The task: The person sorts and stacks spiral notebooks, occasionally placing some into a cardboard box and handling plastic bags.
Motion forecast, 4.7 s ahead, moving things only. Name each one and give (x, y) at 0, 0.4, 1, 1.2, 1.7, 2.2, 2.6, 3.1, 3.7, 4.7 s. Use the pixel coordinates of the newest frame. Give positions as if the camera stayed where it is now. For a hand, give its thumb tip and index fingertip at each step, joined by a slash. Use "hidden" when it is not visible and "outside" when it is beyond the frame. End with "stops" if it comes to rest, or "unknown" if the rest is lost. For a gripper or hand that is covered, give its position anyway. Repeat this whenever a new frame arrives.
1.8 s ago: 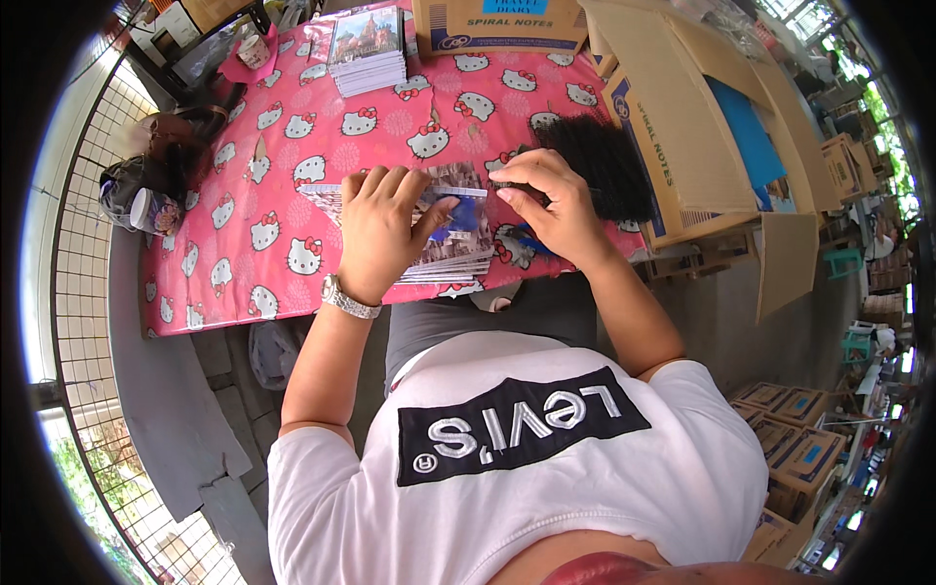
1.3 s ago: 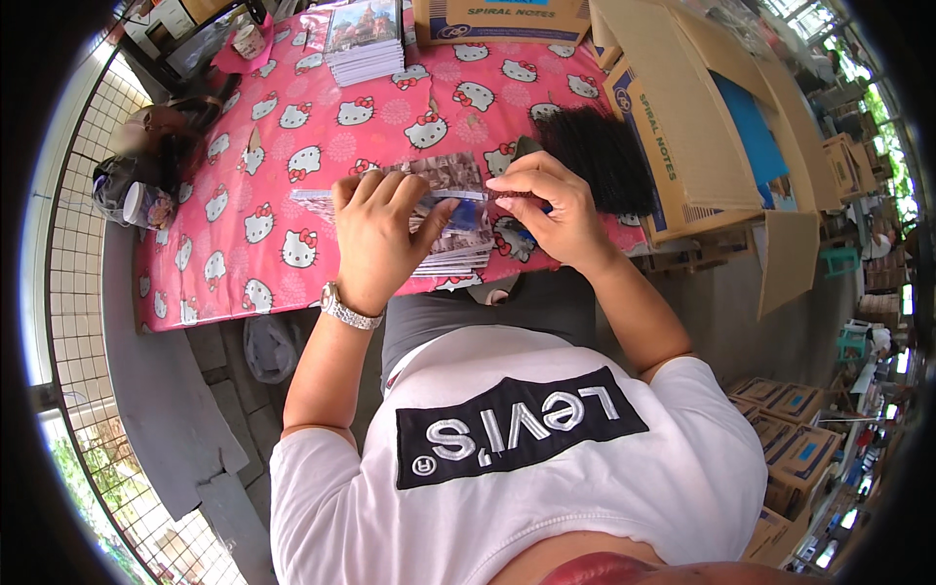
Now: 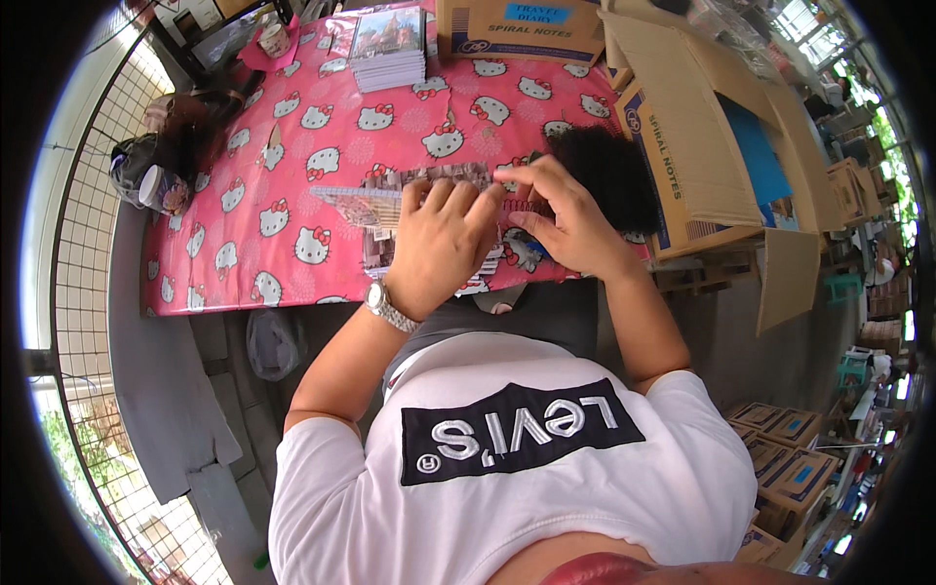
Parthenon cover notebook: (398, 208) (411, 206) (432, 205) (433, 200) (430, 200) (424, 204) (426, 207) (439, 205) (437, 213) (440, 160)
dark green rubber pad: (544, 164) (544, 164) (518, 198) (516, 201) (526, 198) (464, 170) (446, 169) (428, 151) (402, 160) (507, 157)
blue-handled pliers: (526, 246) (526, 246) (526, 246) (526, 246) (526, 246) (526, 246) (526, 246) (526, 246) (526, 246) (536, 223)
black spiral coil: (515, 206) (527, 218) (542, 234) (542, 242) (546, 242) (538, 210) (523, 209) (483, 193) (453, 208) (436, 131)
left hand: (486, 216)/(492, 189) (484, 227)/(488, 210) (482, 232)/(458, 208) (481, 232)/(461, 204) (475, 229)/(462, 193) (450, 208)/(425, 175) (441, 209)/(418, 177) (403, 197)/(378, 172) (391, 204)/(374, 180) (389, 178)/(376, 169)
right hand: (514, 208)/(505, 175) (536, 142)/(536, 124) (542, 228)/(497, 201) (537, 229)/(498, 201) (536, 216)/(494, 190) (485, 197)/(457, 174) (476, 193)/(442, 174) (440, 171)/(411, 160) (425, 168)/(390, 162) (523, 232)/(531, 204)

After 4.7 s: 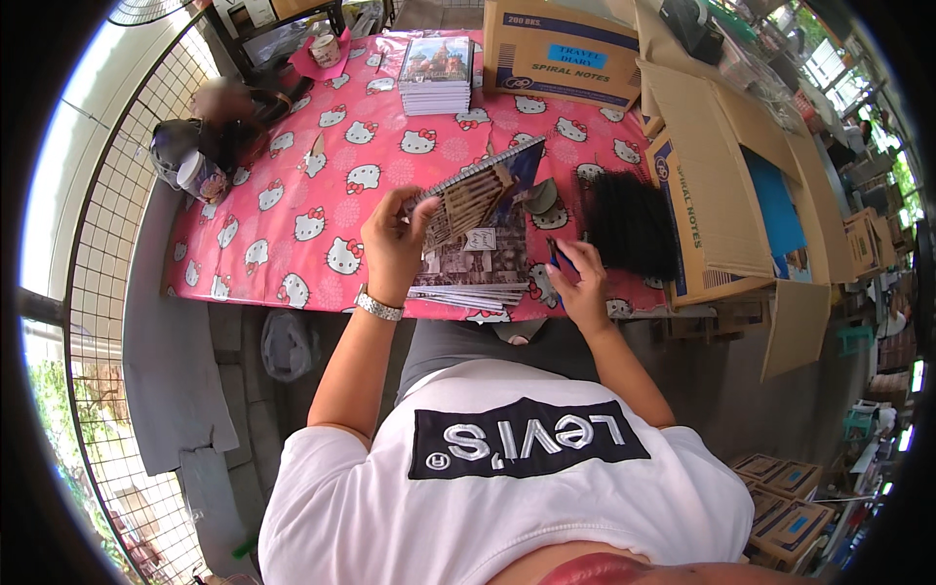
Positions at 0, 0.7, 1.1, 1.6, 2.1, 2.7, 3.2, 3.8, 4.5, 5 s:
Parthenon cover notebook: (480, 193) (474, 187) (349, 213) (354, 245) stops
Parthenon cover notebook: hidden hidden (463, 243) (466, 240) (439, 207) (450, 194) (452, 199) (446, 206) (456, 261) (456, 261)
blue-handled pliers: (562, 262) (465, 261) (560, 242) (553, 272) stops
black spiral coil: (480, 165) (472, 165) (314, 214) (316, 246) (316, 246) (316, 246) (316, 246) (316, 246) hidden hidden
left hand: (429, 204)/(417, 193) (416, 219)/(416, 196) (308, 252)/(306, 244) (486, 289)/(493, 265) (469, 233)/(491, 209) (512, 199)/(504, 186) (528, 202)/(533, 179) (517, 210)/(520, 194) (492, 102)/(501, 100) (545, 2)/outside
right hand: (549, 269)/(559, 243) (449, 251)/(444, 229) (549, 241)/(556, 228) (630, 209)/(641, 208) (624, 190)/(617, 167) (552, 203)/(552, 193) (559, 198)/(549, 177) (545, 174)/(534, 163) (568, 3)/(558, 10) (566, 10)/outside

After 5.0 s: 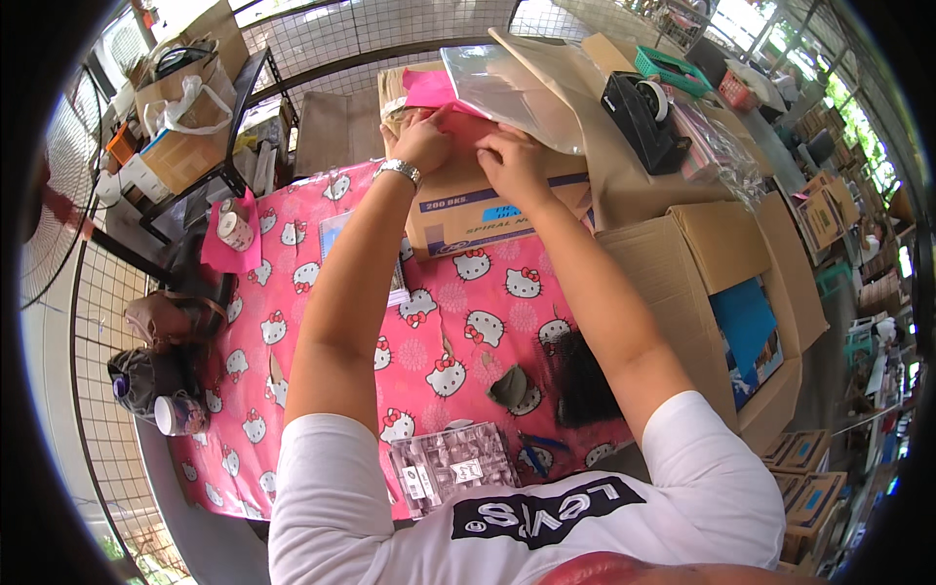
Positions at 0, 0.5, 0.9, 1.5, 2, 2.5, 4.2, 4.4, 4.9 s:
pink paper sheet: (443, 102) (417, 83) (365, 41) (351, 148) stops
bundle of clear plastic bags: (512, 94) (495, 86) (561, 50) (687, 102) (673, 107) stops
cardboard box labeled Spiral Notes: (490, 175) (490, 175) (490, 175) (490, 175) (490, 175) (490, 175) (487, 148) (481, 144) (468, 150)
large brown paper sheet: (600, 132) (600, 132) (600, 132) (600, 132) (613, 103) (613, 88) (626, 103) (623, 93) (610, 94)
left hand: (447, 135)/(445, 105) (466, 115)/(463, 89) (329, 90)/(323, 86) (443, 116)/(418, 109) (459, 181)/(439, 176) (481, 129)/(481, 127) (348, 31)/(368, 37) (334, 35)/(362, 42) (372, 96)/(377, 98)
right hand: (479, 158)/(475, 134) (500, 147)/(502, 93) (594, 72)/(589, 69) (749, 151)/(765, 158) (586, 98)/(578, 100) (592, 107)/(590, 120) (554, 72)/(576, 82) (545, 50)/(570, 45) (528, 65)/(542, 61)

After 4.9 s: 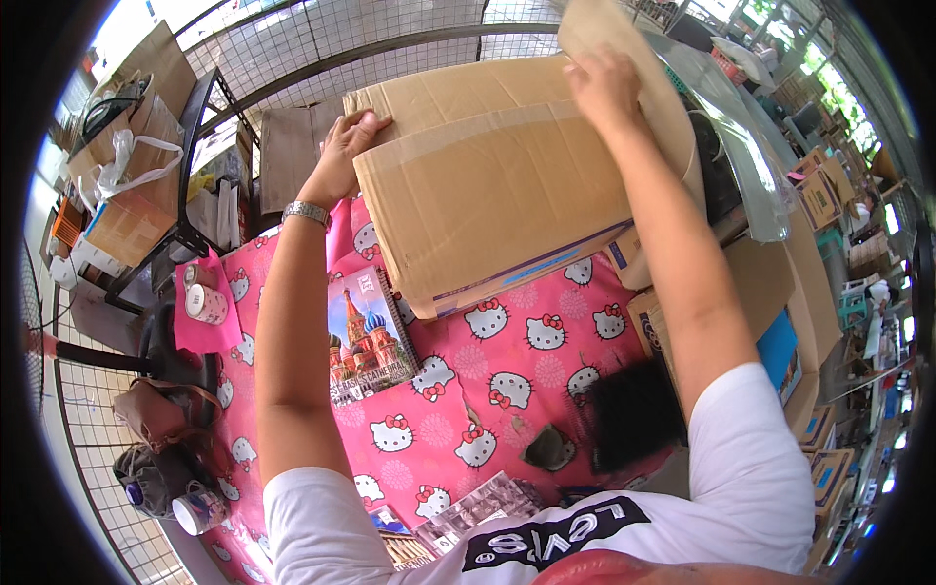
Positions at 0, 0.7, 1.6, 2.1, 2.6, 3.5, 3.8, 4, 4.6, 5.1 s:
pink paper sheet: (339, 234) (339, 234) (339, 234) (339, 234) (339, 234) (413, 53) (519, 138) (514, 138) (428, 136) (428, 136)
bundle of clear plastic bags: (731, 132) (738, 114) (528, 234) (502, 226) (546, 143) (578, 69) (644, 47) (634, 54) (551, 160) (603, 209)
cardboard box labeled Spiral Notes: (494, 183) (523, 190) stops
large brown paper sheet: (658, 110) (666, 179) (666, 179) (660, 165) (660, 141) (679, 237) (679, 237) (679, 237) (665, 150) (688, 175)
left hand: (367, 120)/(373, 117) (298, 277)/(329, 293) (356, 225)/(382, 184) (431, 312)/(432, 280) (511, 182)/(507, 157) (438, 130)/(413, 85) (425, 126)/(435, 96) (528, 184)/(510, 134) (469, 194)/(463, 181) (521, 241)/(484, 207)
right hand: (566, 73)/(580, 66) (704, 170)/(734, 115) (547, 93)/(527, 89) (656, 160)/(657, 113) (684, 136)/(680, 117) (649, 108)/(642, 109) (705, 81)/(695, 84) (709, 73)/(699, 69) (641, 129)/(654, 98) (685, 227)/(684, 179)

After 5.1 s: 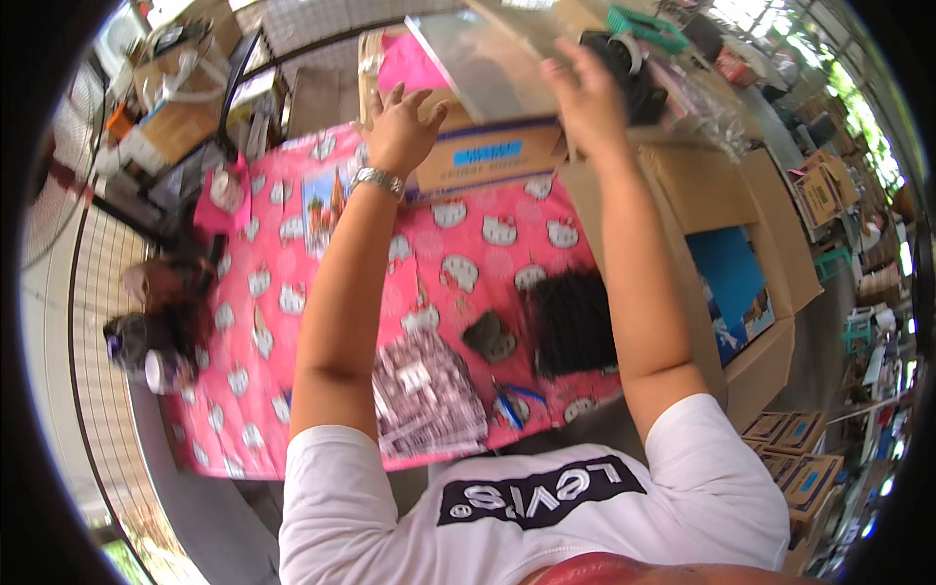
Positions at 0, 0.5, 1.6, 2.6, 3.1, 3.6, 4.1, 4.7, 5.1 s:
Parthenon cover notebook: (421, 383) (400, 374) (389, 378) (400, 383) (413, 398) (413, 404) (417, 411) stops
dark green rubber pad: (486, 335) (486, 335) (486, 335) (486, 335) (481, 320) (476, 428) (463, 467) (428, 448) (415, 443)
black spiral coil: hidden hidden hidden (482, 385) (506, 414) (526, 437) (536, 458) (499, 450) (468, 438)
left hand: (450, 112)/(430, 97) (376, 414)/(365, 400) (413, 408)/(411, 397) (433, 383)/(437, 371) (448, 419)/(426, 405) (437, 423)/(406, 412) (432, 435)/(398, 403) (418, 434)/(396, 412) (411, 431)/(385, 413)
right hand: (544, 68)/(559, 52) (516, 361)/(513, 346) (465, 389)/(451, 378) (483, 389)/(471, 379) (478, 323)/(493, 305) (487, 429)/(460, 420) (481, 450)/(454, 446) (441, 439)/(419, 419) (429, 432)/(406, 414)

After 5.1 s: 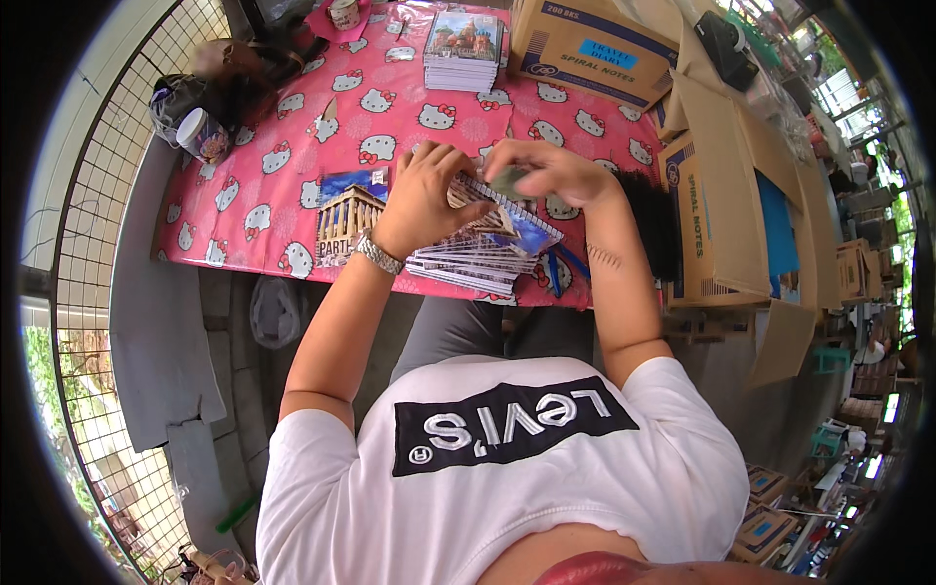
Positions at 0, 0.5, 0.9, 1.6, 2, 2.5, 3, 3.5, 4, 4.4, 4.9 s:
Parthenon cover notebook: (486, 214) (487, 209) (522, 179) (489, 178) (489, 167) (497, 175) (397, 179) (386, 212) (364, 215) (360, 222) (360, 222)
dark green rubber pad: (509, 178) (482, 161) (522, 170) (552, 178) (552, 178) (552, 178) (552, 178) (552, 178) (552, 178) (552, 178) hidden
blue-handled pliers: (562, 266) (562, 266) (562, 266) (530, 235) (458, 226) (458, 219) (570, 230) (564, 276) (564, 276) hidden hidden
stack of cathedral cover notebooks: (464, 51) (464, 51) (464, 51) (464, 51) (464, 51) (464, 51) (464, 51) (464, 51) (464, 51) (447, 37) (380, 37)
black spiral coil: (544, 227) (512, 209) (527, 155) (493, 151) (486, 148) (497, 158) (407, 158) (423, 217) (399, 214) stops
left hand: (481, 207)/(467, 172) (451, 188)/(440, 164) (453, 170)/(444, 158) (444, 175)/(432, 162) (430, 189)/(434, 170) (432, 192)/(432, 161) (346, 152)/(357, 127) (362, 210)/(340, 191) (336, 197)/(313, 189) (286, 212)/(272, 213) unknown
right hand: (517, 190)/(492, 174) (492, 171)/(466, 160) (549, 178)/(579, 157) (527, 250)/(543, 208) (464, 242)/(468, 191) (460, 238)/(457, 207) (555, 238)/(567, 217) (566, 245)/(573, 230) (530, 64)/(522, 76) (504, 42)/(484, 52) (434, 35)/(424, 45)

